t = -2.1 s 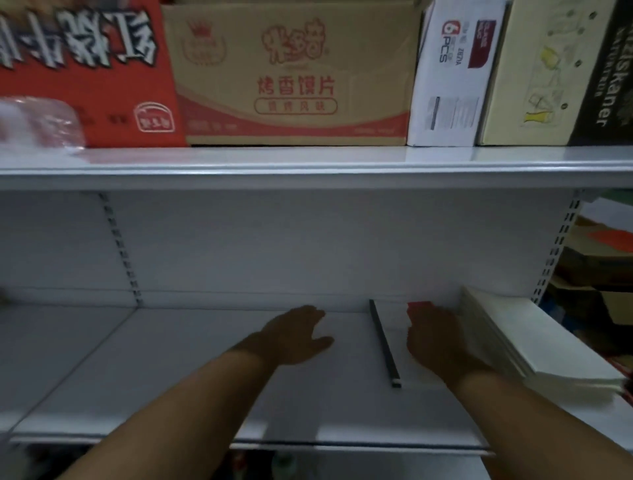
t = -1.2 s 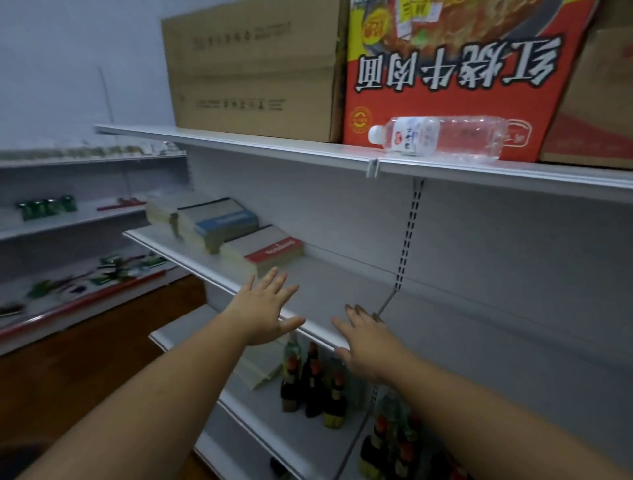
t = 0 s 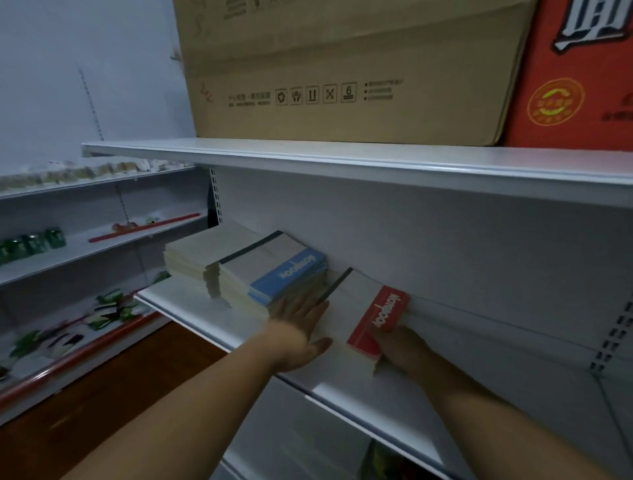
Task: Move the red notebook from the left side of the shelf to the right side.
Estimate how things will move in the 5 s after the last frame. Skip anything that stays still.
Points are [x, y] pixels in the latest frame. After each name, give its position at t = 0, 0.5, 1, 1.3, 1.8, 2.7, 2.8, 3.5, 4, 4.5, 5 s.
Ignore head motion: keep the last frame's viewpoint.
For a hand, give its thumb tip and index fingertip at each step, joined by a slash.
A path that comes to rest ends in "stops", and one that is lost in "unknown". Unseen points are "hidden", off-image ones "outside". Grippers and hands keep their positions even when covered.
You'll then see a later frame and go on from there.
red and white notebooks (bunch): [361, 310] [384, 302] [322, 287] [312, 291] [310, 304] [295, 305] [297, 306] [359, 334] [510, 408] outside hidden
left hand: [332, 336]/[328, 294] [343, 307]/[333, 271] [304, 323]/[301, 283] [298, 329]/[289, 290] [296, 343]/[286, 298] [280, 339]/[271, 303] [282, 339]/[272, 303] [330, 363]/[329, 325] [474, 422]/[480, 396] outside unknown
right hand: [368, 322]/[376, 332] [402, 321]/[396, 311] [371, 309]/[383, 317] [380, 331]/[386, 351] [431, 314]/[426, 302] [396, 330]/[396, 337] [412, 327]/[409, 322] [387, 337]/[377, 323] [563, 437]/[557, 406] unknown

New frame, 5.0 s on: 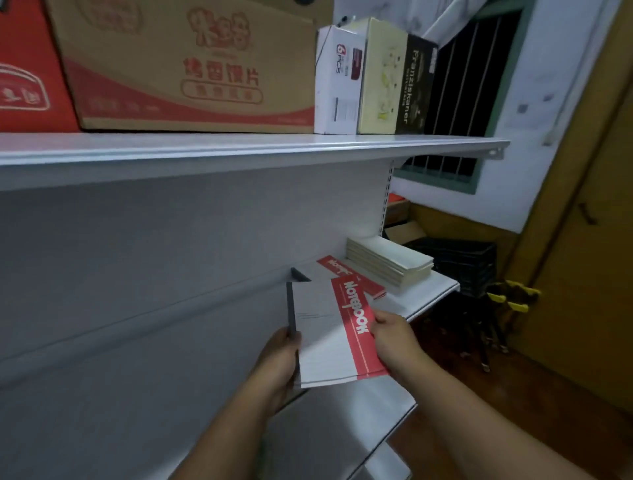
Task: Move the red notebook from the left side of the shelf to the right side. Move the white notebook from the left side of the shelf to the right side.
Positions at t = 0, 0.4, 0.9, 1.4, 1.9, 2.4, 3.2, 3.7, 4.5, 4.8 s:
red and white notebooks (bunch): [334, 331] [352, 300] [342, 284] [336, 287] [329, 280] stops
left hand: [307, 331]/[319, 333] [330, 307]/[333, 305] [326, 286]/[331, 288] [321, 286]/[324, 297] [268, 321]/[241, 293] outside unknown
right hand: [363, 323]/[348, 328] [378, 286]/[370, 287] [360, 269]/[355, 275] [356, 278]/[353, 275] [291, 306]/[274, 279] outside/[27, 474] outside unknown

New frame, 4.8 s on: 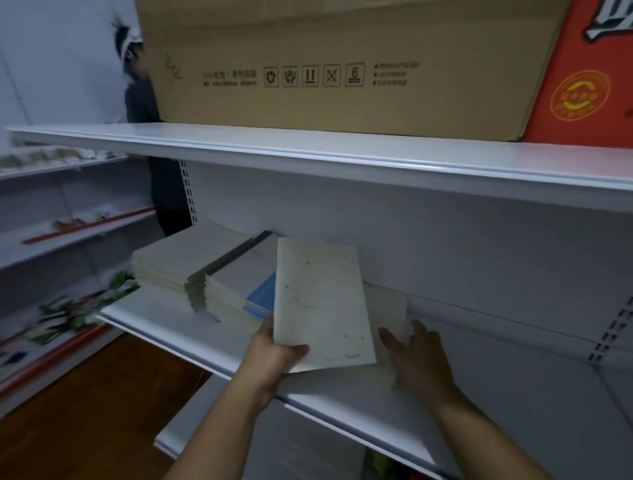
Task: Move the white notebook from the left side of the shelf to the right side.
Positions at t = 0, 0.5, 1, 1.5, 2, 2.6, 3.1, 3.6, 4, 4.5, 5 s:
white speckled notebooks (bunch): [320, 305] [315, 315] [351, 312] [308, 314] [303, 317] [361, 336] [531, 429] outside outside outside outside
left hand: [310, 351]/[302, 309] [308, 360]/[295, 321] [329, 344]/[309, 318] [299, 361]/[284, 319] [285, 354]/[276, 320] [342, 372]/[336, 336] [486, 444]/[488, 412] outside outside outside outside
right hand: [380, 327]/[405, 323] [414, 348]/[410, 341] [391, 335]/[386, 318] [381, 342]/[400, 362] [449, 325]/[444, 318] [417, 353]/[405, 338] [590, 474]/[564, 430] outside outside outside outside

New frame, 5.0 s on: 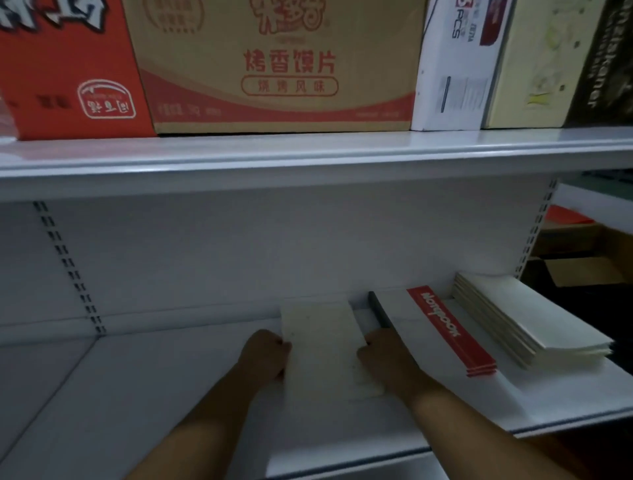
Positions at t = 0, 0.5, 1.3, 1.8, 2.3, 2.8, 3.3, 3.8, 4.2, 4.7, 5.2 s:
left hand: [288, 339]/[285, 366] [295, 335]/[275, 353] outside outside outside outside outside outside outside outside outside
right hand: [365, 351]/[368, 355] [358, 349]/[355, 352] outside outside outside outside outside outside outside outside outside

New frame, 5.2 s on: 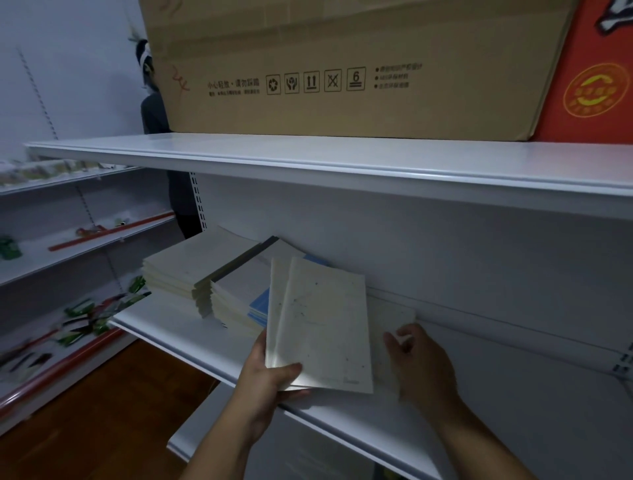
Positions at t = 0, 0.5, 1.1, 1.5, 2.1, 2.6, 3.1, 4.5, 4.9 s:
white speckled notebooks (bunch): [320, 325] [318, 322] [369, 335] [386, 354] outside outside outside outside outside
left hand: [304, 368]/[289, 321] [300, 366]/[284, 320] [338, 376]/[327, 330] [352, 379]/[349, 345] outside/[585, 467] outside outside outside outside/[620, 462]
right hand: [383, 333]/[393, 332] [404, 367]/[423, 363] [410, 363]/[419, 353] [421, 394]/[411, 362] outside unknown

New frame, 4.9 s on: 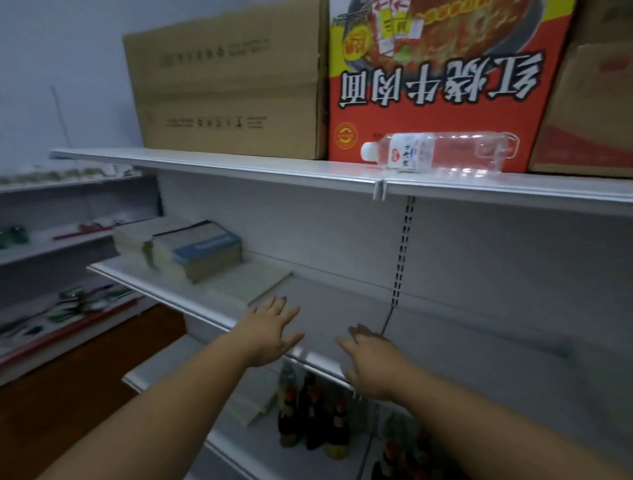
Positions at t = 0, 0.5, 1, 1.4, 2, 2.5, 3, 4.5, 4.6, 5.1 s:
white speckled notebooks (bunch): [249, 281] [249, 281] [249, 281] [250, 280] [227, 267] [217, 258] [218, 258] [224, 265] [221, 264] [237, 270]
left hand: [303, 330]/[300, 300] [238, 303]/[237, 279] [230, 292]/[235, 273] [234, 292]/[243, 270] [211, 284]/[220, 271] [198, 280]/[202, 258] [196, 277]/[207, 259] [198, 279]/[200, 259] [197, 279]/[201, 260] [213, 273]/[220, 267]
right hand: [343, 363]/[336, 328] [259, 313]/[265, 297] [248, 289]/[270, 287] [264, 287]/[269, 283] [239, 280]/[243, 274] [237, 290]/[269, 287] [270, 283]/[279, 278] [279, 289]/[282, 284] [291, 286]/[294, 277] [257, 283]/[261, 272]

